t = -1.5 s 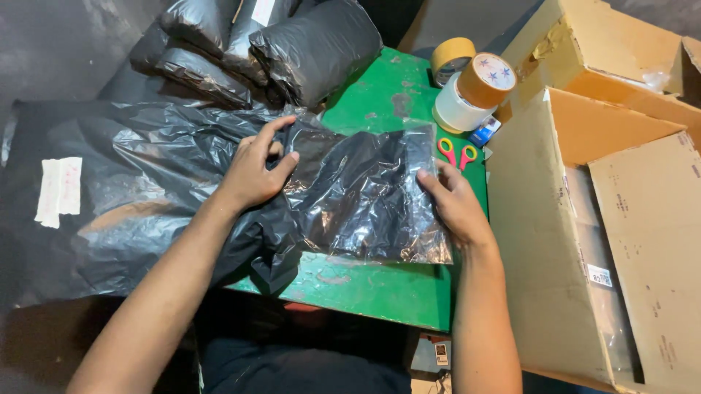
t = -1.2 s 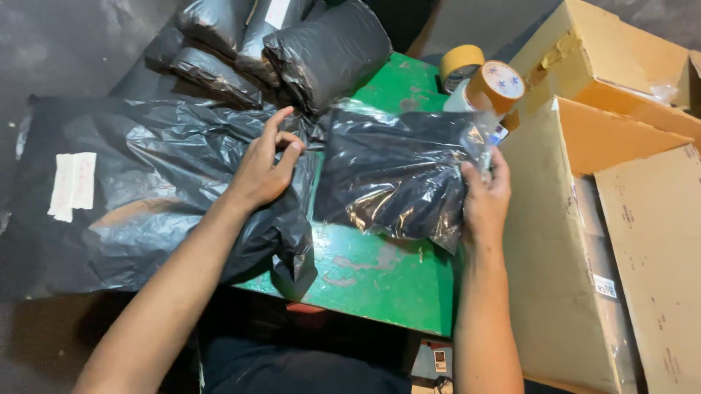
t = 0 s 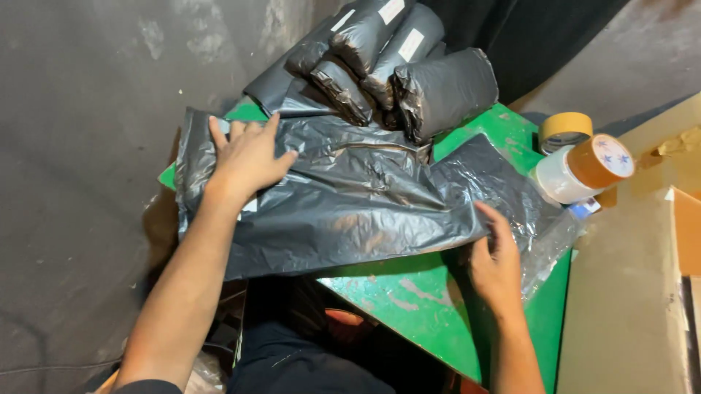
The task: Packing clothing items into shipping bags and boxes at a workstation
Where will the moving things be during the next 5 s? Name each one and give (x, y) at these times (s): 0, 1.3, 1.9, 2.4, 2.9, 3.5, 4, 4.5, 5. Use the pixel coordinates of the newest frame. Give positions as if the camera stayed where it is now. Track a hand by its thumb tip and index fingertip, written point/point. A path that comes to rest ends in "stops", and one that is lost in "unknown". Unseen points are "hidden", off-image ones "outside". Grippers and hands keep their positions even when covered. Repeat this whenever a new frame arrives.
large black plastic bag: (329, 197) (374, 221) (567, 231) (485, 255) (481, 247) (481, 236) stops
small white tape scrap: hidden hidden (278, 175) (277, 177) (294, 154) (413, 292) (413, 297) (411, 302) (426, 318)
left hand: (292, 155)/(274, 116) (316, 148)/(315, 148) (459, 228)/(487, 239) (279, 181)/(278, 172) (301, 165)/(302, 140) (409, 303)/(410, 241) (406, 291)/(415, 287) (418, 252)/(448, 241) (428, 282)/(449, 273)
right hand: (484, 239)/(476, 202) (591, 291)/(584, 308) (686, 278)/(685, 238) (634, 265)/(619, 244) (666, 255)/(646, 235) (419, 297)/(414, 274) (421, 296)/(419, 280) (410, 303)/(402, 291) (439, 305)/(476, 293)

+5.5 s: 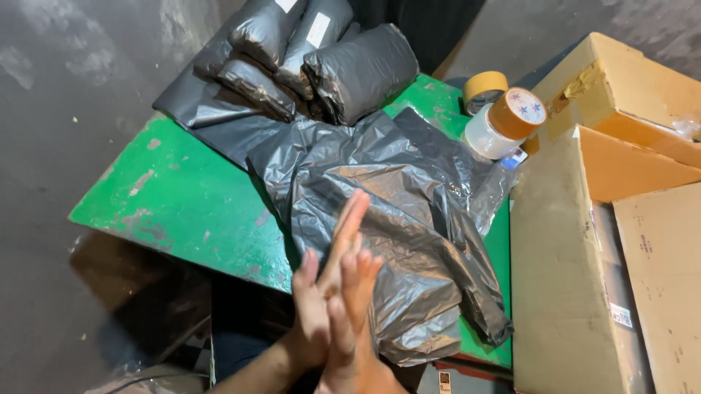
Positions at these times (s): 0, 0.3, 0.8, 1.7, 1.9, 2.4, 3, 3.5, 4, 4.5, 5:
large black plastic bag: (378, 213) (378, 213) (378, 213) (378, 213) (378, 213) (378, 213) (369, 215) (243, 127) (199, 163) (205, 193) (211, 191)
folded black garment: (440, 148) (440, 148) (440, 148) (440, 148) (440, 148) (440, 148) (440, 148) (440, 148) (440, 148) (440, 148) (468, 147)
clear plastic garment bag: (473, 181) (473, 181) (473, 181) (473, 181) (473, 181) (473, 181) (473, 181) (473, 181) (473, 181) (473, 181) (483, 146)
small white tape scrap: (350, 316) (344, 328) (338, 270) (429, 182) (333, 138) hidden hidden hidden hidden hidden hidden
left hand: (309, 254)/(364, 203) (287, 285)/(360, 213) (277, 208)/(351, 159) (206, 97)/(255, 67) (109, 12)/outside (294, 52)/(294, 37) (255, 119)/(251, 113) (132, 121)/(60, 78) (300, 159)/(288, 146) (357, 166)/(355, 144) (357, 160)/(347, 165)
right hand: (324, 376)/(352, 287) (348, 345)/(374, 265) (355, 268)/(387, 192) (446, 161)/(443, 145) (439, 165)/(434, 129) (438, 182)/(442, 154) (459, 194)/(467, 185) (389, 183)/(400, 150) (326, 265)/(321, 266) (401, 175)/(413, 149) (398, 180)/(413, 155)

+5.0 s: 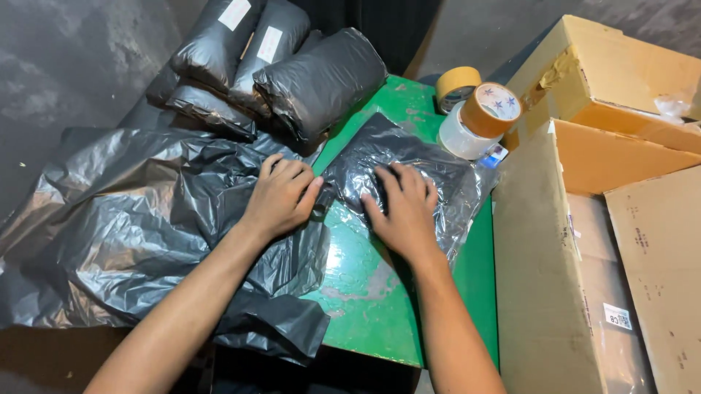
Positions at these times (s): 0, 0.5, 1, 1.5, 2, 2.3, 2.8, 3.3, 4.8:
folded black garment: (400, 181) (393, 191) (383, 201) (367, 203) (370, 205) (373, 212) (354, 200) (352, 201) (355, 208)
clear plastic garment bag: (407, 184) (405, 193) (394, 205) (376, 213) (394, 222) (410, 220) (343, 152) (350, 138) (287, 180)
left hand: (321, 182)/(313, 187) (309, 185)/(303, 180) (299, 179)/(295, 176) (301, 183)/(299, 152) (296, 190)/(306, 163) (297, 204)/(310, 163) (334, 166)/(337, 148) (343, 170)/(347, 159) (370, 210)/(360, 181)
right hand: (366, 199)/(381, 171) (428, 180)/(461, 165) (420, 186)/(450, 173) (427, 187)/(435, 181) (421, 193)/(417, 204) (431, 192)/(425, 205) (389, 190)/(414, 174) (388, 190)/(385, 174) (355, 240)/(363, 238)

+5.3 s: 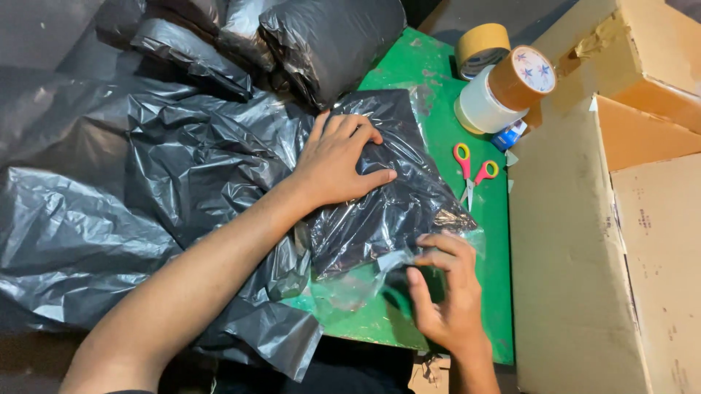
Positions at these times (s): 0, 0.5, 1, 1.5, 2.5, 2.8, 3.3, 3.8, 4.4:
clear plastic garment bag: (378, 202) (392, 212) (388, 214) (385, 204) (397, 205) (395, 203) (394, 204) (396, 205) (407, 218)
left hand: (394, 176)/(377, 144) (396, 177)/(379, 144) (400, 181)/(393, 146) (402, 324)/(402, 277) (419, 295)/(401, 282) (396, 310)/(393, 286) (392, 306)/(387, 287) (406, 282)/(394, 276) (423, 251)/(411, 248)
right hand: (415, 269)/(417, 264) (430, 320)/(424, 312) (432, 326)/(423, 304) (440, 299)/(436, 291) (430, 294)/(444, 277) (418, 300)/(417, 290) (416, 304)/(414, 297) (421, 309)/(416, 301) (437, 338)/(428, 305)

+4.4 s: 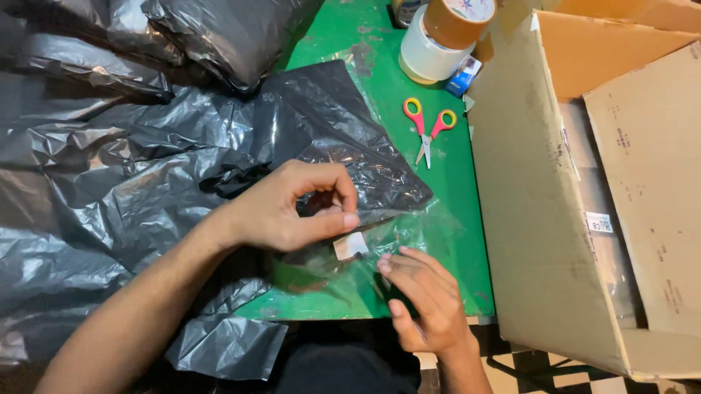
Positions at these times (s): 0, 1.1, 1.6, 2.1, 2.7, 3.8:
folded black garment: (334, 151) (325, 164) (337, 185) (343, 210) (470, 239) (614, 199)
clear plastic garment bag: (350, 192) (339, 192) (343, 186) (347, 186) (329, 153) (367, 206)
left hand: (358, 223)/(345, 221) (263, 105)/(261, 103) (261, 117)/(253, 110) (264, 125)/(251, 110) (333, 161)/(331, 140) (337, 179)/(338, 146)
right hand: (395, 307)/(384, 275) (396, 210)/(378, 175) (421, 229)/(407, 177) (417, 252)/(403, 213) (531, 219)/(529, 210) (598, 136)/(627, 139)

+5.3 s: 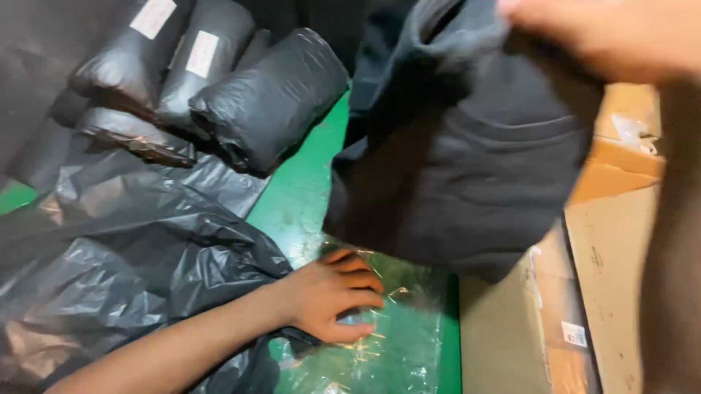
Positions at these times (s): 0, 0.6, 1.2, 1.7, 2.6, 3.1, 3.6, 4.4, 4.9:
large black plastic bag: (126, 274) (126, 274) (126, 274) (126, 274) (126, 274) (159, 266) (188, 268) (265, 273) (364, 242)
folded black garment: (460, 142) (341, 188) (353, 172) (353, 176) (353, 176) (353, 176) (353, 176) (353, 176) hidden
clear plastic garment bag: (383, 328) (348, 320) (339, 333) (370, 393) (578, 333) (595, 334) outside stops
left hand: (372, 329)/(382, 304) (372, 317)/(378, 296) (325, 205)/(332, 199) (327, 192)/(329, 187) (283, 233)/(287, 214) (208, 242)/(208, 215) (136, 249)/(115, 219) (125, 246)/(113, 237) (155, 263)/(137, 243)
right hand: (455, 31)/(485, 36) (318, 151)/(337, 116) (346, 240)/(361, 205) outside/(376, 368) (524, 286)/(534, 237) (582, 268)/(573, 243) outside/(440, 337) (387, 334)/(377, 303) outside/(569, 388)

